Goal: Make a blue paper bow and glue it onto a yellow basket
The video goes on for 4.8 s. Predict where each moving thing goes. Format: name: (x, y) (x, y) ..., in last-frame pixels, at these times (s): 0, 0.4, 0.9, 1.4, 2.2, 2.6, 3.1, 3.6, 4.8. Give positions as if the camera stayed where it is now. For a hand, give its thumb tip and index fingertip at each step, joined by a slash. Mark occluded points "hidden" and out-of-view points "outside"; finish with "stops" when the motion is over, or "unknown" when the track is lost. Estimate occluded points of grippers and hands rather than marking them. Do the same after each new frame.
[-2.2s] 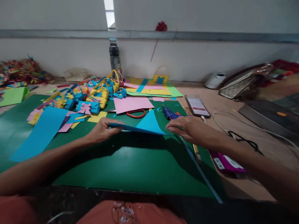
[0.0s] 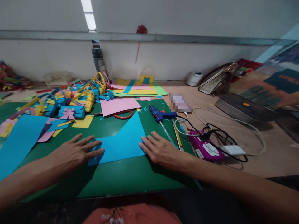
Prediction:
blue paper sheet with diagonal crease: (128, 141) (133, 134) (135, 134) (132, 138) (131, 134) (137, 136) (136, 133) (137, 132) (133, 135)
yellow utility knife: (178, 136) (178, 136) (178, 136) (178, 136) (178, 136) (178, 136) (178, 136) (177, 129) (179, 133)
left hand: (90, 155)/(105, 152) (129, 174)/(139, 149) (124, 178)/(138, 154) (98, 177)/(111, 157) (91, 172)/(104, 157) (99, 169)/(110, 156) (125, 158)/(133, 144) (131, 163)/(140, 146) (129, 155)/(132, 149)
right hand: (147, 150)/(140, 143) (149, 157)/(139, 147) (151, 162)/(144, 153) (154, 160)/(149, 153) (158, 157)/(156, 154) (151, 164)/(140, 152) (151, 159)/(139, 149) (178, 140)/(176, 132) (187, 141)/(184, 141)

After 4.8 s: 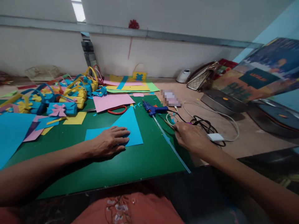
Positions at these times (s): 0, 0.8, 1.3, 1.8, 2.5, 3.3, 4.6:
blue paper sheet with diagonal crease: (128, 128) (128, 128) (127, 129) (128, 131) (129, 134) stops
yellow utility knife: (171, 124) (151, 119) (151, 133) (152, 142) (153, 145) (153, 146) (148, 142)
left hand: (125, 148)/(128, 142) (126, 144)/(128, 124) (121, 131)/(124, 122) (121, 129)/(127, 127) (124, 133)/(130, 130) (124, 133)/(129, 130) (125, 137)/(131, 131)
right hand: (177, 131)/(175, 132) (159, 121)/(154, 118) (161, 135)/(153, 133) (169, 147)/(155, 142) (170, 149)/(156, 145) (172, 151)/(155, 145) (164, 142)/(150, 140)

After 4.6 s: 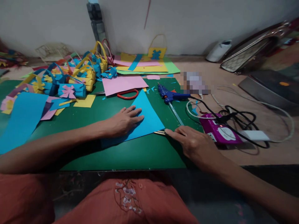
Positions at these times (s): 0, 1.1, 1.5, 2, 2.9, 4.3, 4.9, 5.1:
yellow utility knife: (162, 133) (155, 137) (149, 138) (133, 139) (113, 142) (200, 106) (193, 105) (193, 105)
right hand: (182, 135)/(164, 131) (178, 142)/(160, 136) (173, 141)/(155, 137) (161, 141)/(144, 139) (141, 145)/(126, 142) (206, 116)/(198, 111) (179, 121)/(179, 121) (161, 118)/(156, 108)

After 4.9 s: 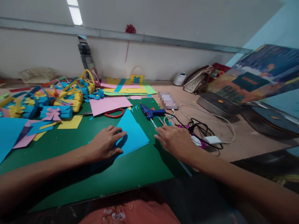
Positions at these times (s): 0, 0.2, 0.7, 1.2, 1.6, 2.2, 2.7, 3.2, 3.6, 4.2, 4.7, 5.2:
blue paper sheet with diagonal crease: (130, 135) (129, 134) (126, 137) (125, 138) (130, 135) (131, 131) (133, 131) (135, 138) (123, 146) stops
blue rectangular paper strip: (122, 149) (122, 148) (115, 137) (48, 131) (55, 132) stops
pink paper sheet: (109, 105) (109, 105) (109, 105) (109, 105) (109, 105) (109, 105) (109, 105) (109, 105) (109, 105) (113, 103) (114, 100) (110, 101)
left hand: (121, 148)/(127, 134) (120, 147)/(127, 132) (120, 134)/(124, 120) (59, 111)/(61, 103) (121, 139)/(124, 132) (134, 154)/(130, 147) (129, 141)/(129, 146) (119, 123)/(116, 128) (100, 133)/(94, 136) (109, 115)/(110, 116) (118, 109)/(119, 110) (122, 126)/(125, 127)
right hand: (158, 134)/(158, 134) (143, 133)/(139, 124) (130, 130)/(133, 128) (146, 134)/(147, 135) (149, 145)/(149, 146) (150, 148)/(149, 149) (145, 136)/(145, 139) (145, 143)/(143, 136) (132, 159)/(129, 152) (134, 159)/(126, 149) (134, 160)/(127, 149) (132, 153)/(124, 142)

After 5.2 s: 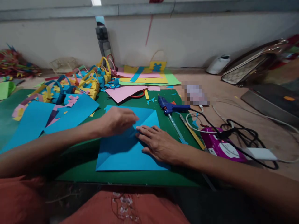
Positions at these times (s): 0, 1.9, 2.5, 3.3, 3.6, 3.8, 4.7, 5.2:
blue paper sheet with diagonal crease: (132, 138) (130, 136) (137, 134) (134, 134) (135, 135) (134, 134) (137, 134) (138, 135)
left hand: (134, 120)/(137, 121) (114, 128)/(112, 128) (132, 144)/(136, 131) (134, 146)/(138, 129) (134, 145)/(138, 129) (134, 145)/(138, 129) (133, 148)/(139, 132) (133, 147)/(139, 133)
right hand: (142, 149)/(135, 136) (149, 125)/(154, 130) (149, 125)/(151, 129) (146, 122)/(152, 129) (146, 122)/(153, 128) (146, 122)/(152, 128) (158, 128)/(163, 134) (161, 131)/(166, 135)

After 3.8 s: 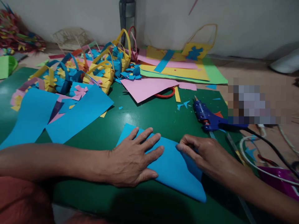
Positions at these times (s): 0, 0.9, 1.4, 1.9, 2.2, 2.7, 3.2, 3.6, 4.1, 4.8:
left hand: (158, 176)/(163, 149) (154, 176)/(164, 153) (154, 175)/(164, 154) (153, 175)/(163, 155) (154, 183)/(165, 156) (153, 185)/(167, 162) (157, 184)/(165, 159) (157, 188)/(164, 159) (157, 192)/(166, 165) (157, 191)/(166, 165)
right hand: (177, 142)/(185, 152) (195, 156)/(201, 166) (198, 160)/(206, 170) (198, 161)/(209, 169) (197, 159)/(205, 167) (197, 163)/(204, 170) (194, 161)/(206, 174) (191, 160)/(206, 173) (194, 160)/(206, 172) (194, 158)/(206, 174)

